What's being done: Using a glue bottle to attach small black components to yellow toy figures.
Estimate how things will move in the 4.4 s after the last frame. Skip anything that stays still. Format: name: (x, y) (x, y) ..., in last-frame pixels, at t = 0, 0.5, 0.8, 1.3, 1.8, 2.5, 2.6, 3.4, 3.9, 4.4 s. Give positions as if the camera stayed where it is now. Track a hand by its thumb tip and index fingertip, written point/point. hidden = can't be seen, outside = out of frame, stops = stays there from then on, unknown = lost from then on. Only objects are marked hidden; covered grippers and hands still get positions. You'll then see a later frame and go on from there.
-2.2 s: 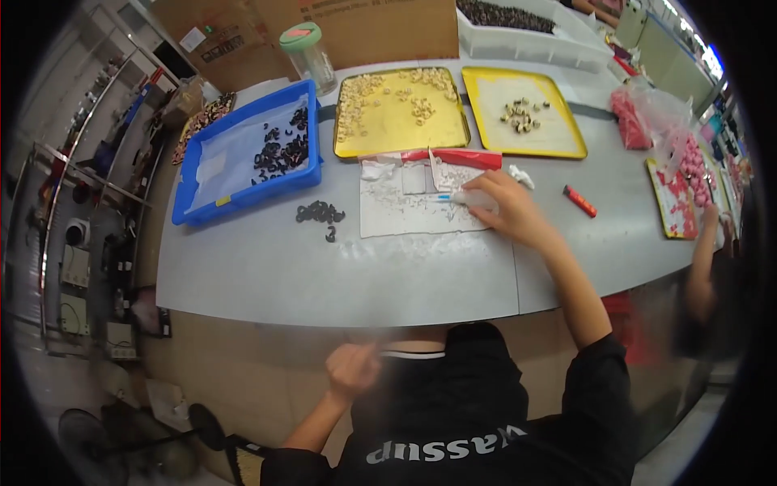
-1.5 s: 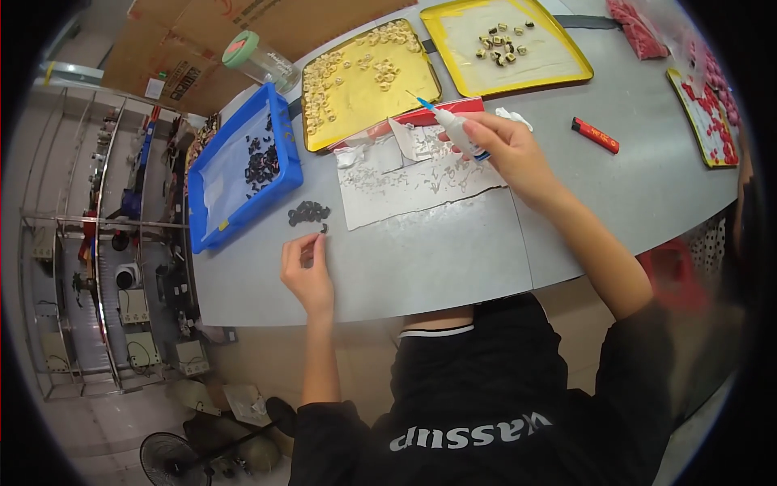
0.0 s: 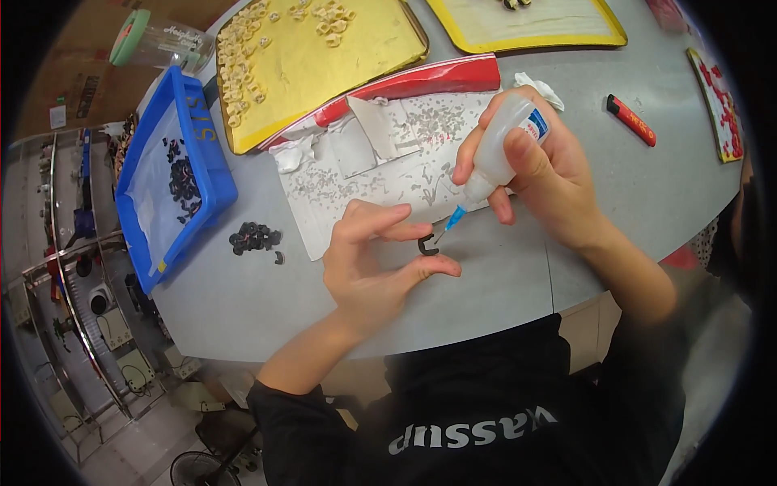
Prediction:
glue bottle with blue nozzle: (503, 148) (494, 162) (493, 164) (492, 165) (497, 165) (493, 159) (488, 164) (459, 189) (437, 156) (437, 156)
small black curved component: (424, 245) (427, 250) (427, 253) (428, 256) (427, 259) (431, 259) (430, 259) (372, 244) (390, 230) (408, 228)
small yellow toy figure: hidden hidden hidden hidden hidden hidden hidden (580, 177) (580, 177) (451, 168)
left hand: (455, 269)/(400, 210) (461, 275)/(405, 217) (459, 278)/(406, 224) (460, 282)/(402, 230) (461, 284)/(396, 227) (465, 285)/(397, 221) (465, 285)/(396, 220) (425, 270)/(314, 245) (431, 255)/(348, 235) (440, 258)/(358, 240)
right hand: (523, 126)/(485, 124) (498, 152)/(483, 142) (497, 157)/(485, 146) (507, 153)/(482, 144) (503, 153)/(487, 145) (510, 142)/(481, 141) unknown

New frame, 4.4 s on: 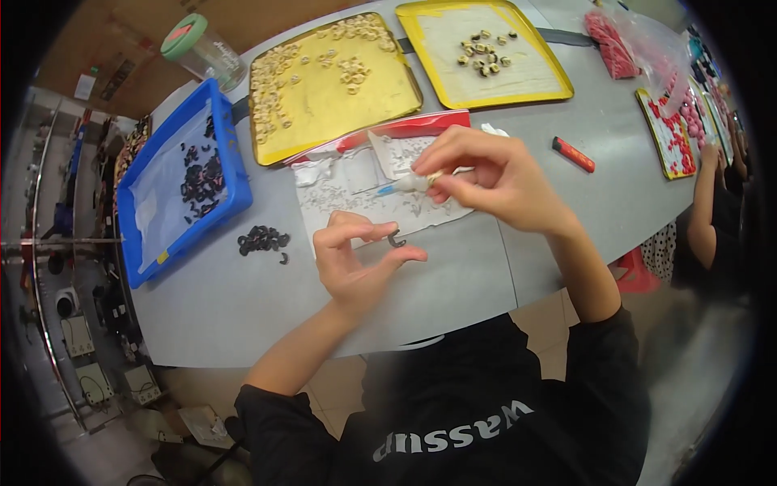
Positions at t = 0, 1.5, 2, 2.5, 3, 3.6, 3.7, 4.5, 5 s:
small black curved component: (393, 241) (412, 265) hidden hidden hidden hidden hidden (403, 247) (413, 239)
small yellow toy figure: (435, 179) (423, 266) (434, 306) (433, 311) (435, 319) (436, 323) (433, 318) (410, 247) (419, 241)
left hand: (423, 253)/(365, 229) (438, 286)/(383, 256) (431, 309)/(411, 308) (419, 324)/(416, 318) (419, 331)/(427, 315) (431, 325)/(412, 322) (439, 317)/(411, 315) (418, 267)/(403, 231) (408, 249)/(420, 224)
right hand: (447, 185)/(429, 175) (428, 271)/(432, 217) (442, 311)/(445, 233) (445, 319)/(446, 238) (445, 325)/(444, 243) (447, 329)/(444, 246) (445, 325)/(440, 245) (427, 256)/(407, 232) (432, 247)/(412, 222)

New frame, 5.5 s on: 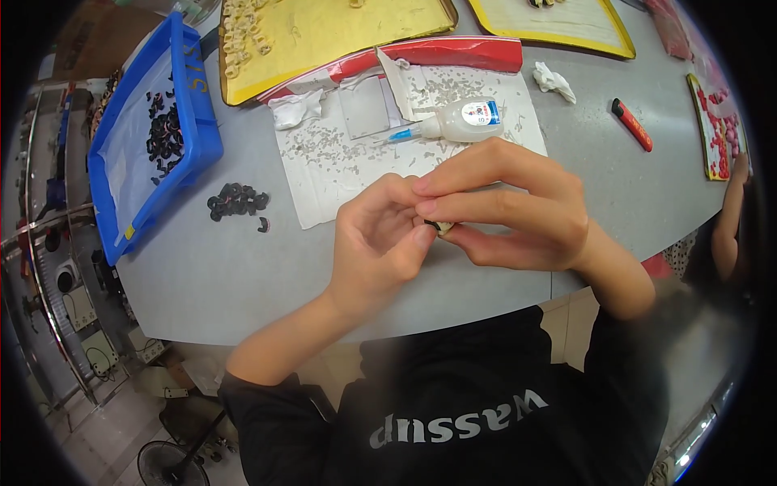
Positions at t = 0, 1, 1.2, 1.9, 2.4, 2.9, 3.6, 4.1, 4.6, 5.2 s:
small black curved component: (432, 225) (482, 136) (474, 143) (463, 155) (467, 157) (462, 162) (456, 165) (451, 168) (447, 170) (439, 190)
small yellow toy figure: (441, 226) (484, 138) (477, 145) (469, 156) (472, 161) (468, 165) (462, 169) (462, 175) (453, 172) (445, 190)
left hand: (424, 234)/(429, 201) (412, 187)/(398, 131) (414, 193)/(397, 137) (413, 196)/(408, 147) (390, 173)/(429, 140) (401, 179)/(433, 144) (417, 198)/(438, 151) (400, 184)/(408, 169) (397, 186)/(394, 176) (430, 200)/(440, 172)
right hand: (459, 225)/(433, 206) (485, 159)/(486, 119) (479, 168)/(477, 131) (474, 177)/(469, 140) (483, 174)/(457, 145) (479, 180)/(458, 152) (474, 181)/(459, 160) (471, 183)/(459, 166) (462, 190)/(463, 154) (462, 195)/(456, 178)

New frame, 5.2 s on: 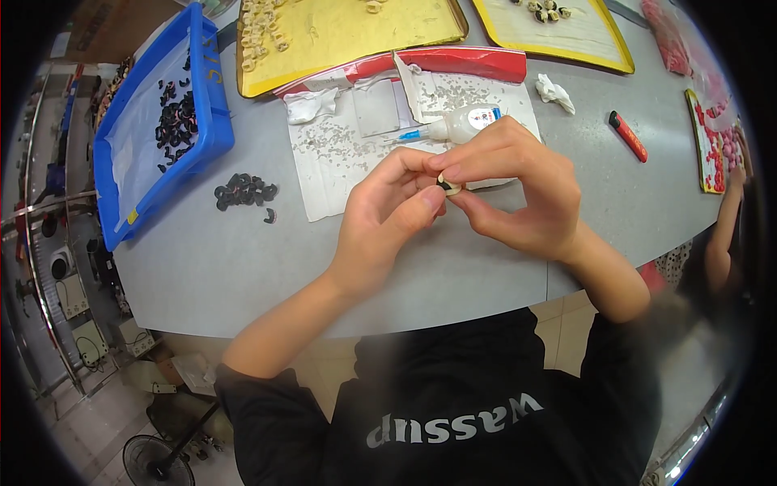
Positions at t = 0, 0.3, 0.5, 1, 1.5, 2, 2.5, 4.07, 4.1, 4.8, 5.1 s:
small black curved component: (444, 185) (445, 191) (439, 194) (540, 46) hidden hidden hidden hidden hidden hidden hidden
small yellow toy figure: (449, 185) (449, 188) (444, 194) (544, 47) hidden hidden hidden hidden hidden hidden hidden
left hand: (436, 192)/(445, 169) (435, 197)/(447, 173) (436, 202)/(445, 176) (419, 178)/(435, 166) (403, 154)/(415, 155) (322, 99)/(312, 66) (354, 116)/(326, 73) (364, 118)/(332, 69) stops
right hand: (465, 191)/(461, 172) (462, 195)/(460, 182) (457, 201)/(455, 181) (547, 62)/(552, 40) (569, 29)/(565, 20) (388, 4)/outside (317, 21)/outside (339, 60)/(283, 13) (333, 61)/(277, 17) (311, 49)/(292, 39) (307, 45)/(298, 33)

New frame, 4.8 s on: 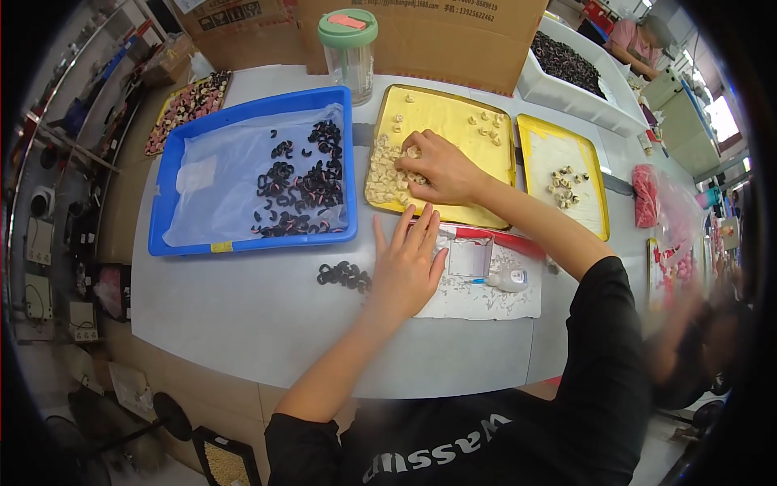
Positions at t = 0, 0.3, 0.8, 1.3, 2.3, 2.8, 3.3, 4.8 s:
glue bottle with blue nozzle: (506, 279) (506, 279) (506, 279) (506, 279) (506, 279) (506, 279) (506, 279) (538, 250)
handful of yellow toy figures: (413, 168) (414, 167) (418, 160) (418, 147) (573, 272) (566, 295) (563, 294) (577, 302)
right hand: (413, 183)/(402, 168) (411, 179)/(408, 165) (411, 165)/(414, 154) (412, 150)/(411, 140) (565, 273)/(570, 262) (560, 294)/(566, 285) (562, 296)/(569, 282) (535, 263)/(542, 234)

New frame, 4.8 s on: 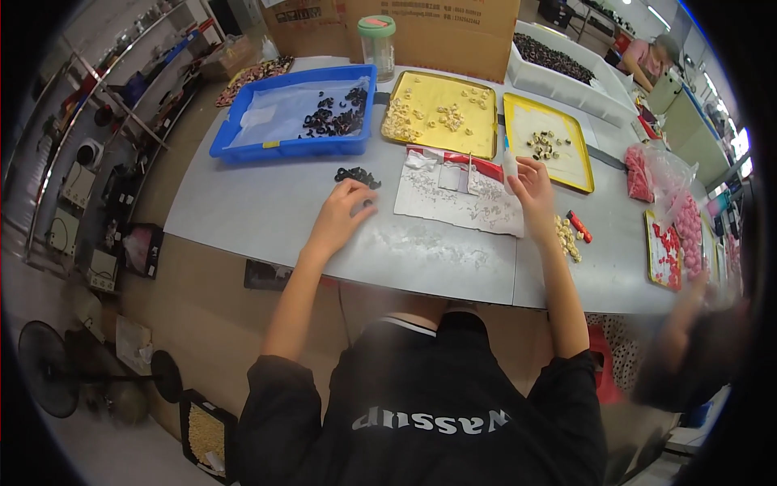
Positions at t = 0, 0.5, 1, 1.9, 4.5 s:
small black curved component: (368, 203) (412, 199) (461, 195) (464, 214) (464, 212)
left hand: (370, 207)/(371, 198) (362, 217)/(369, 209) (459, 203)/(466, 193) (469, 228)/(461, 193) (470, 226)/(457, 195)
right hand: (509, 179)/(515, 160) (504, 163)/(502, 153) (521, 158)/(509, 151) (522, 163)/(494, 172) (520, 163)/(494, 175)

